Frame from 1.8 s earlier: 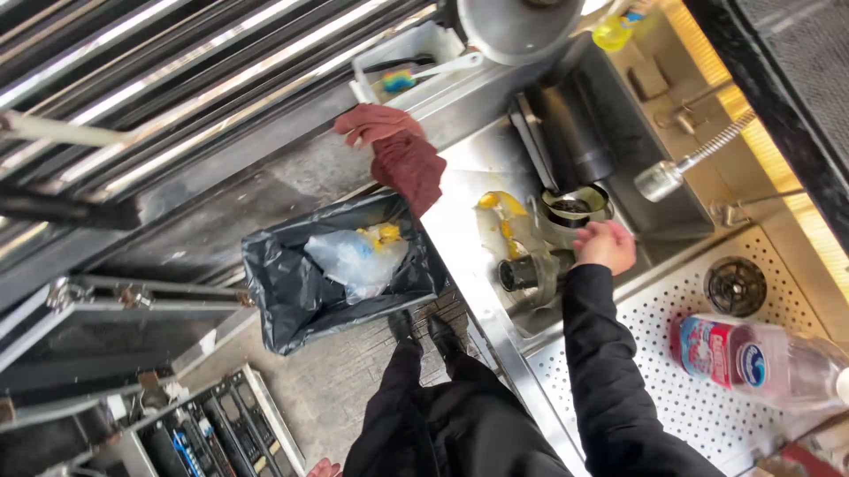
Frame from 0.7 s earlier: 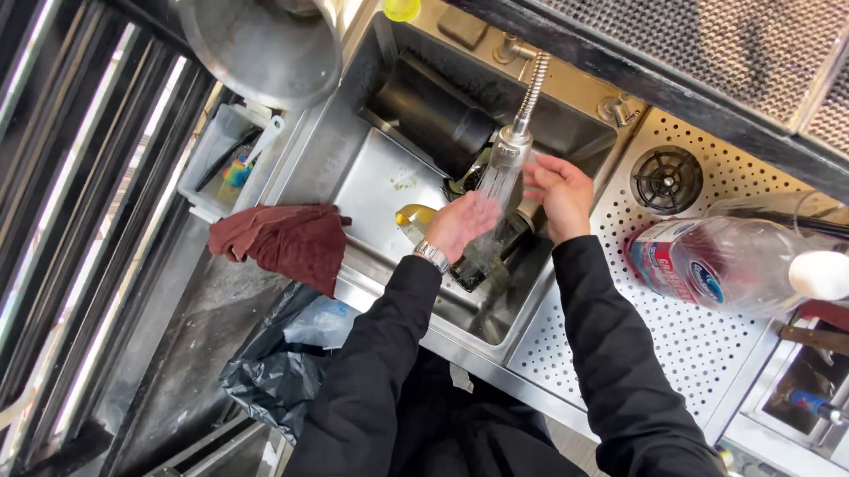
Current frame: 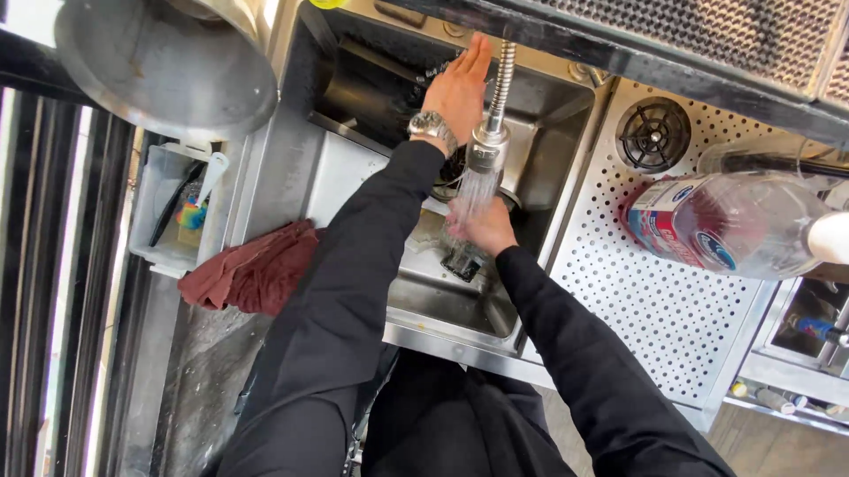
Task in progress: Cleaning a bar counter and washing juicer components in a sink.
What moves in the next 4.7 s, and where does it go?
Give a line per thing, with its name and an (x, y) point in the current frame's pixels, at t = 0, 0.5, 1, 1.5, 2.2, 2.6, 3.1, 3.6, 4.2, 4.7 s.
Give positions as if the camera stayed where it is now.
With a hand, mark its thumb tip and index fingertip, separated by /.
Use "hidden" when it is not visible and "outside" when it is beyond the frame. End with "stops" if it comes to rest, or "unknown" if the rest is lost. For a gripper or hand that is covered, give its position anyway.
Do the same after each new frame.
black cylindrical juicer pusher: (464, 260) (483, 242) (456, 227) (432, 214) (425, 222) (427, 224) (488, 229) (415, 185) (505, 227) (489, 263)
clear juicer lid with yellow pulp: (431, 241) (422, 224) (399, 238) (362, 212) (373, 205) (373, 205) (416, 209) (450, 288) stops
left hand: (478, 93)/(483, 37) (476, 249)/(475, 229) (447, 270)/(431, 237) (420, 255)/(400, 215) (427, 320)/(424, 305) (413, 293)/(427, 283) (452, 253)/(442, 208) (413, 170)/(433, 166) (495, 191)/(494, 190) (513, 223)/(509, 189)
right hand: (463, 199)/(452, 201) (481, 245)/(491, 227) (488, 217)/(505, 220) (471, 192)/(487, 187) (467, 213)/(466, 215) (470, 214)/(482, 199) (490, 252)/(539, 196) (466, 208)/(478, 190) (508, 238)/(514, 222) (476, 293)/(479, 271)

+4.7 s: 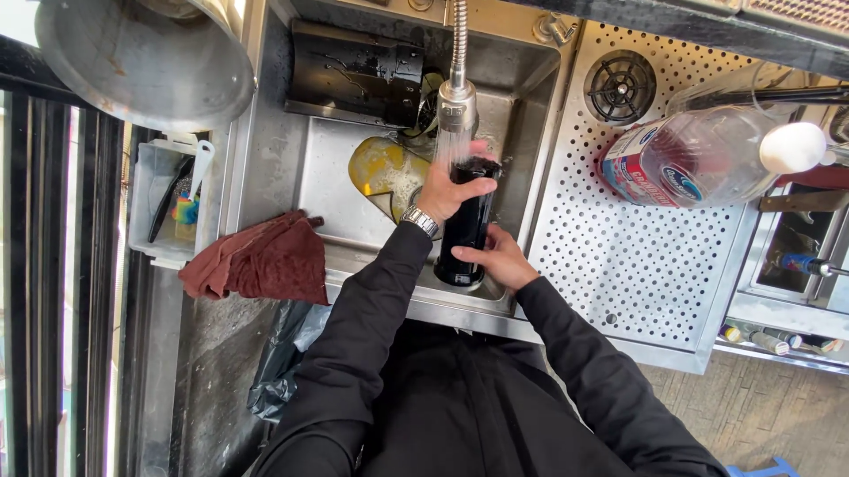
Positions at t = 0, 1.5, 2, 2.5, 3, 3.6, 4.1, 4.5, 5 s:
black cylindrical juicer pusher: (467, 223) (442, 164) (399, 161) (459, 225) (464, 234) (554, 278) (575, 278) (599, 277) (745, 254)
metal juicer strainer basket with black base: (427, 109) (427, 109) (427, 109) (427, 109) (427, 109) (438, 108) (467, 183) (475, 186) (467, 184)
left hand: (485, 179)/(479, 148) (411, 107)/(402, 90) (338, 130)/(331, 127) (473, 163)/(469, 153) (465, 163)/(459, 161) (429, 130)/(428, 129) (443, 181)/(443, 180) (452, 167)/(453, 165) (445, 160)/(443, 161)
right hand: (457, 253)/(460, 236) (467, 180)/(466, 167) (461, 150)/(460, 138) (447, 230)/(461, 221) (456, 238)/(464, 241) (553, 301)/(552, 275) (549, 306)/(583, 245) (570, 307)/(599, 264) (689, 259)/(719, 252)

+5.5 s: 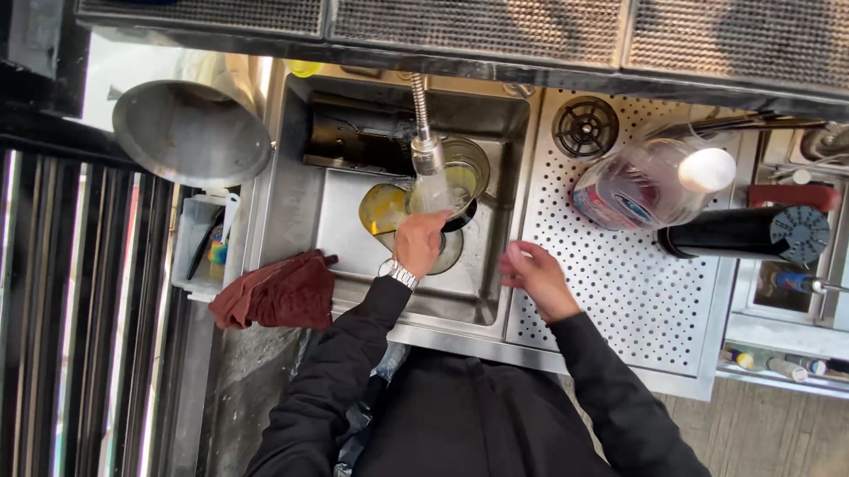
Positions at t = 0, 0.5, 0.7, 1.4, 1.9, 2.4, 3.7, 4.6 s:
metal juicer strainer basket with black base: (444, 200) (426, 214) (441, 211) (425, 236) (431, 213) (432, 206) (442, 191) (423, 221)
left hand: (433, 226)/(445, 214) (418, 241)/(408, 218) (445, 216)/(440, 200) (455, 211)/(443, 204) (458, 197)/(453, 193) (446, 192)/(443, 180) (442, 212)/(442, 214) (420, 194)/(421, 204)
right hand: (519, 249)/(512, 246) (471, 201)/(446, 203) (487, 192)/(462, 193) (476, 212)/(448, 234) (471, 197)/(475, 191) (463, 192)/(478, 185) (482, 178)/(468, 181) (468, 201)/(453, 202)

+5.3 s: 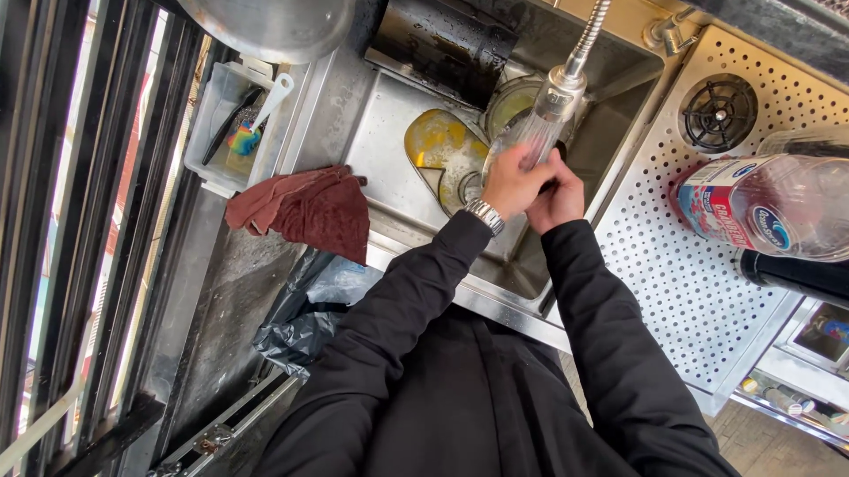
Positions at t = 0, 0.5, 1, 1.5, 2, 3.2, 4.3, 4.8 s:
metal juicer strainer basket with black base: (527, 156) (537, 155) (541, 185) (522, 187) (524, 195) (510, 190) (506, 230) (506, 230)
clear juicer bowl with spout: (521, 110) (521, 110) (521, 110) (521, 110) (521, 110) (521, 110) (528, 173) (504, 175)
clear juicer lid with yellow pulp: (448, 158) (448, 158) (449, 160) (416, 159) stops
left hand: (552, 173)/(551, 149) (551, 161)/(544, 155) (478, 211)/(472, 165) (493, 171)/(471, 155) (505, 163)/(501, 164) (493, 187)/(490, 183) (497, 206)/(503, 198) (479, 219)/(485, 210)
right hand: (565, 149)/(536, 147) (574, 146)/(545, 149) (545, 177)/(569, 175) (555, 182)/(529, 177) (561, 184)/(523, 187) (538, 166)/(532, 166) (551, 192)/(582, 182) (513, 163)/(520, 151)

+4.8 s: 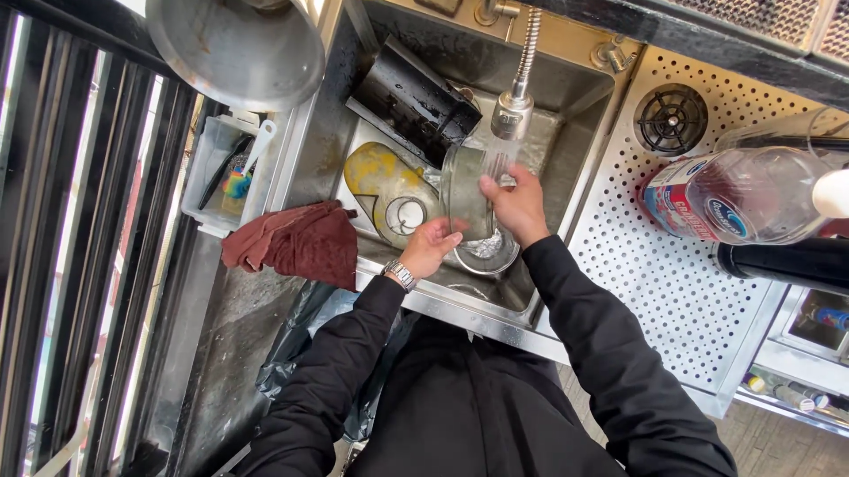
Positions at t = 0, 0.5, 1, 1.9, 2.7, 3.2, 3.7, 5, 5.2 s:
clear juicer bowl with spout: (475, 192) (489, 161) (441, 187) (533, 209) (488, 163) (518, 183) (496, 174) (510, 161) (504, 166)
left hand: (459, 236)/(465, 228) (495, 213)/(506, 191) (402, 209)/(385, 181) (471, 203)/(473, 195) (429, 182)/(426, 166) (467, 210)/(472, 201) (443, 174)/(461, 178) (468, 143)/(483, 151) (515, 156)/(511, 167)
right hand: (483, 180)/(488, 169) (508, 177)/(513, 182) (487, 209)/(473, 208) (562, 236)/(567, 223) (525, 197)/(516, 191) (529, 190)/(533, 173) (470, 220)/(494, 169) (547, 179)/(552, 164) (567, 158)/(535, 174)

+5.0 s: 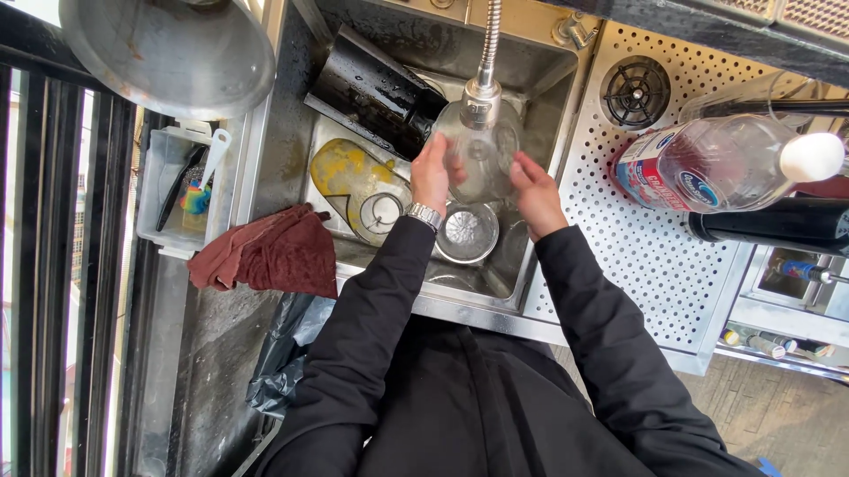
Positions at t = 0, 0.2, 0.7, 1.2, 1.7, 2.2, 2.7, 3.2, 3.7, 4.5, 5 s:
clear juicer bowl with spout: (479, 150) (474, 156) (452, 141) (454, 158) (442, 160) (454, 149) (457, 163) (466, 147) (475, 179) (471, 164) (435, 153)
left hand: (434, 136)/(451, 142) (484, 146)/(481, 156) (482, 150)/(493, 162) (492, 191)/(490, 183) (490, 181)/(484, 167) (496, 165)/(496, 167) (507, 214)/(500, 192) (513, 156)/(512, 148) (481, 193)/(463, 181) (423, 149)/(454, 152) (392, 147)/(415, 147)
right hand: (518, 165)/(521, 149) (536, 143)/(506, 160) (483, 169)/(485, 161) (512, 143)/(482, 155) (519, 147)/(472, 157) (527, 139)/(475, 156) (524, 149)/(483, 167) (536, 159)/(487, 159) (532, 154)/(501, 176) (476, 178)/(497, 172) (449, 164)/(457, 140)

